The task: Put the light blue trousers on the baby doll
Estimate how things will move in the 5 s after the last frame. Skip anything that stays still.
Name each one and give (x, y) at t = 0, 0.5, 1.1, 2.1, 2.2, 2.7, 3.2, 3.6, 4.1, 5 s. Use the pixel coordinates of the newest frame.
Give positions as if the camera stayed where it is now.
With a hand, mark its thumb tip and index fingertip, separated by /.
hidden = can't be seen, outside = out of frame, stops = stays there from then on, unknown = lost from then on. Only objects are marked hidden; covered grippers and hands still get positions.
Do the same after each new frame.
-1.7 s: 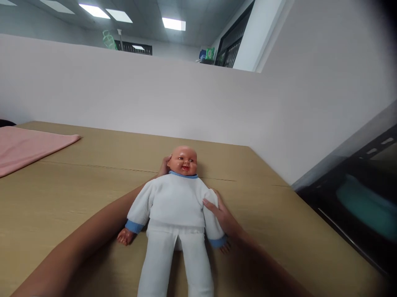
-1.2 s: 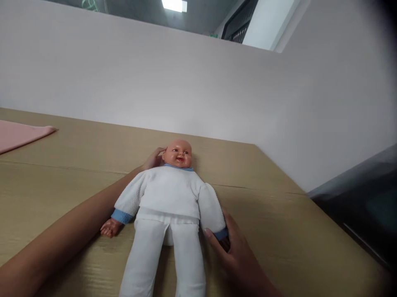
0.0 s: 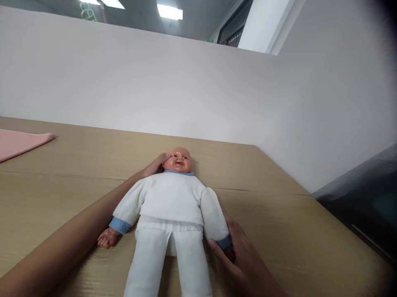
left hand: (173, 153)/(181, 158) (173, 153)/(182, 162) outside unknown
right hand: (211, 238)/(211, 214) (211, 237)/(213, 213) (229, 219)/(227, 202) outside outside unknown

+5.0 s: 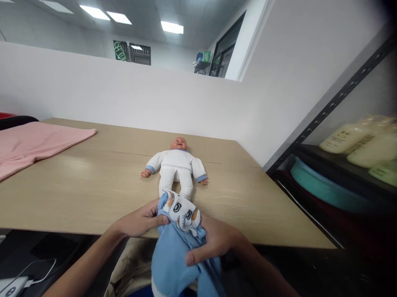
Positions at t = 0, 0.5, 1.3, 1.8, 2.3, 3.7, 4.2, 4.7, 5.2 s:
light blue trousers: (181, 250) (179, 244) (176, 227) (178, 228) (180, 227) (181, 202) (173, 205) (176, 207) (182, 201)
left hand: (170, 219)/(178, 214) (163, 224)/(174, 224) (164, 229)/(172, 214) (163, 209)/(159, 209) (158, 213)/(160, 203) (160, 196)/(165, 188) (160, 179)/(159, 176) (184, 190)/(184, 176) (185, 194)/(185, 191)
right hand: (185, 276)/(163, 219) (185, 238)/(169, 219) (169, 240)/(166, 205) (170, 209)/(170, 202) (173, 215)/(170, 202) (176, 198)/(179, 192) (191, 196)/(192, 194) (191, 188)/(194, 189) (195, 186)/(193, 191)

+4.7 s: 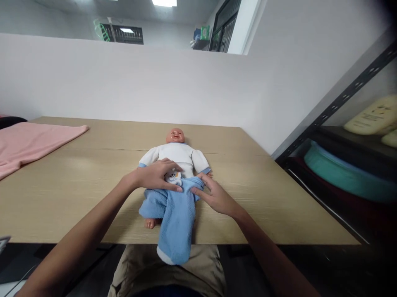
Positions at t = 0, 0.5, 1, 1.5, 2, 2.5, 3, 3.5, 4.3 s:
light blue trousers: (173, 210) (179, 204) (179, 203) (179, 200) (182, 196) (182, 213) (184, 212) (180, 205) (182, 199)
left hand: (182, 190)/(182, 173) (182, 196)/(183, 190) (177, 196)/(188, 192) (181, 193)/(187, 188) (186, 199)/(196, 191) (185, 205)/(189, 197) (182, 210)/(189, 194) (181, 203)/(191, 189) unknown
right hand: (189, 188)/(193, 187) (193, 187)/(193, 190) (194, 203)/(186, 195) (191, 209)/(188, 210) (196, 196)/(199, 191) (190, 226)/(192, 222) (200, 221)/(201, 214) (190, 211)/(202, 199) (196, 205)/(197, 193)

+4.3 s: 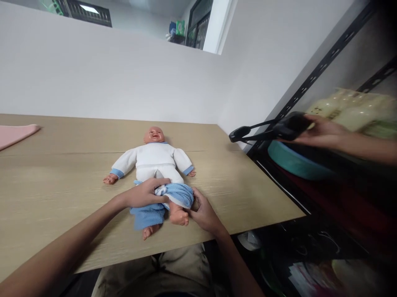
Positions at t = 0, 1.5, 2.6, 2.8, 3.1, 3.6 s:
light blue trousers: (164, 202) (167, 198) (161, 194) (161, 192) (161, 182) (158, 177)
right hand: (180, 205)/(180, 193) (182, 189)/(183, 185) (173, 174)/(175, 173) (173, 166)/(173, 166) (170, 158)/(174, 162) (173, 157)/(172, 155)

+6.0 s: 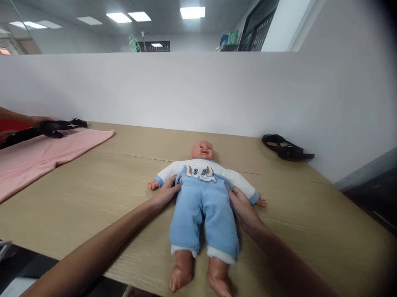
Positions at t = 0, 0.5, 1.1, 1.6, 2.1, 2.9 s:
left hand: (186, 184)/(187, 182) (183, 190)/(186, 185) (187, 183)/(183, 186) (179, 176)/(184, 185) (184, 170)/(184, 173) (178, 168)/(179, 171)
right hand: (222, 183)/(218, 184) (225, 187)/(217, 185) (228, 180)/(215, 184) (231, 182)/(217, 185) (226, 171)/(228, 176) (180, 157)/(176, 157)

